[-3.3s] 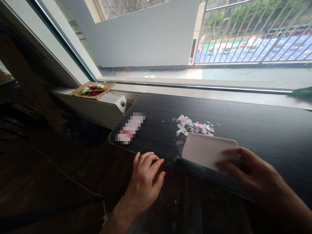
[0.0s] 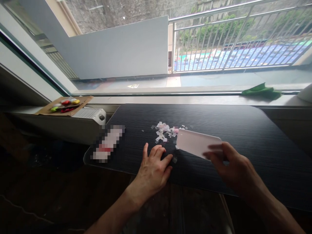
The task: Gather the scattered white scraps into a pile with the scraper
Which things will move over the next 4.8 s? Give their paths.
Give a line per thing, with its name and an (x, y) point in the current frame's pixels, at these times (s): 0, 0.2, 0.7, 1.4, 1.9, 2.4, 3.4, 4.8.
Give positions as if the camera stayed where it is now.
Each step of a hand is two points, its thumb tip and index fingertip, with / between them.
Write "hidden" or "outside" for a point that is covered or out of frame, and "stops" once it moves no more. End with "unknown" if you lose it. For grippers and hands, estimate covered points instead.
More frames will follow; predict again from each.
white plastic scraper: (199, 144) (215, 150) (228, 153) (210, 164) (219, 168) (195, 141) (190, 153) (179, 164)
left hand: (169, 165)/(173, 156) (165, 165)/(169, 155) (157, 173)/(162, 162) (148, 178)/(154, 167) (149, 179)/(155, 168) (148, 176)/(154, 165) (150, 176)/(156, 165) (146, 180)/(152, 169)
right hand: (210, 153)/(210, 150) (221, 160)/(222, 157) (239, 161)/(238, 158) (220, 169)/(219, 166) (233, 172)/(230, 170) (205, 149)/(205, 145) (200, 157)/(200, 153) (191, 167)/(191, 165)

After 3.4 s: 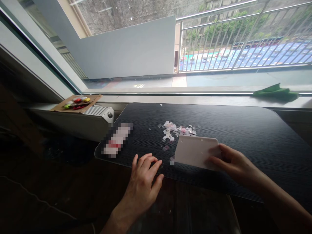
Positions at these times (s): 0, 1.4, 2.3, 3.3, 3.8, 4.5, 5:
white plastic scraper: (197, 153) (186, 164) (198, 156) (192, 142) (185, 145) (193, 153) (196, 153)
pile of white scraps: (177, 131) (177, 131) (177, 131) (169, 129) (176, 130) stops
left hand: (157, 173)/(163, 163) (153, 177)/(159, 166) (153, 179)/(158, 168) (153, 180)/(158, 168) stops
right hand: (208, 157)/(207, 154) (199, 166)/(198, 165) (209, 163)/(206, 160) (199, 151)/(200, 148) (197, 155)/(195, 153) (205, 158)/(200, 154) (205, 160)/(205, 159)

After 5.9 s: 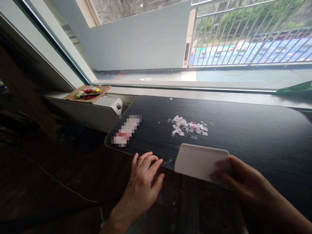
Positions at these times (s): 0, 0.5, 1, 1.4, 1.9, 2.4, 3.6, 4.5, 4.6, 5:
white plastic scraper: (202, 163) (198, 155) (198, 158) (201, 161) (196, 164) (226, 131) (219, 143) (242, 159) (251, 159) (231, 150)
left hand: (158, 172)/(164, 162) (157, 173)/(163, 162) (158, 173)/(164, 163) (159, 173)/(165, 162) (158, 173)/(163, 163) (156, 171)/(163, 161) (182, 155)/(185, 148) (166, 166)/(172, 156) stops
right hand: (217, 167)/(215, 165) (211, 158)/(210, 156) (209, 163)/(208, 162) (213, 165)/(212, 166) (207, 173)/(204, 171) (234, 142)/(233, 139) (235, 152)/(230, 149) (258, 167)/(255, 164) (265, 168)/(263, 164) (243, 156)/(242, 154)

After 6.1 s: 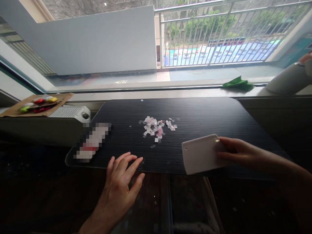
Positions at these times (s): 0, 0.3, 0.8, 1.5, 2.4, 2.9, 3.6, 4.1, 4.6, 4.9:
white plastic scraper: (204, 155) (188, 133) (183, 135) (180, 132) (178, 144) (169, 153) (167, 148) (168, 155) (177, 142) (178, 131)
left hand: (138, 172)/(143, 160) (138, 172)/(143, 160) (138, 173)/(143, 161) (156, 157)/(157, 145) (136, 170)/(140, 157) (133, 174)/(137, 161) (131, 176)/(136, 163) stops
right hand: (214, 153)/(209, 150) (197, 139)/(197, 136) (189, 143)/(191, 142) (186, 139)/(188, 138) (187, 150)/(188, 149) (178, 155)/(178, 154) (176, 151)/(177, 151) (177, 156)/(176, 156) (185, 150)/(185, 148) (185, 140)/(185, 137)

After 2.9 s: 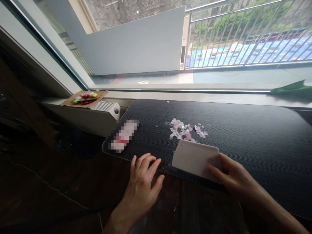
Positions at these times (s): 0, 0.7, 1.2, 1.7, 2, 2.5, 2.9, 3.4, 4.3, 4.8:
white plastic scraper: (196, 161) (194, 154) (194, 162) (207, 150) (209, 138) (229, 146) (218, 143) (235, 161) (229, 162) (238, 174)
left hand: (158, 173)/(162, 161) (156, 175)/(160, 162) (156, 176)/(161, 163) (155, 176)/(160, 163) (156, 175)/(161, 162) (158, 174)/(162, 161) (166, 169)/(171, 157) (162, 171)/(167, 158) (159, 174)/(163, 161) (159, 174)/(163, 161)
right hand: (208, 165)/(206, 164) (205, 160)/(205, 160) (206, 166)/(204, 166) (218, 161)/(217, 158) (219, 150)/(218, 147) (237, 158)/(237, 155) (232, 156)/(230, 152) (247, 171)/(246, 168) (242, 169)/(238, 166) (255, 178)/(245, 175)

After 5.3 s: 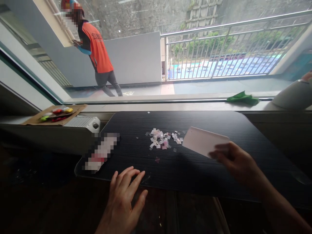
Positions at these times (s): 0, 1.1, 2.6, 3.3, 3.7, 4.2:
white plastic scraper: (205, 142) (178, 157) (189, 161) (185, 162) (191, 156) (185, 162)
left hand: (140, 189)/(145, 173) (139, 190)/(144, 174) (154, 179)/(157, 166) (147, 180)/(152, 168) (140, 185)/(144, 172) (137, 187)/(142, 173)
right hand: (213, 150)/(214, 149) (186, 167)/(183, 163) (197, 169)/(194, 166) (197, 169)/(195, 169) (201, 163)/(201, 161) (202, 169)/(197, 167)

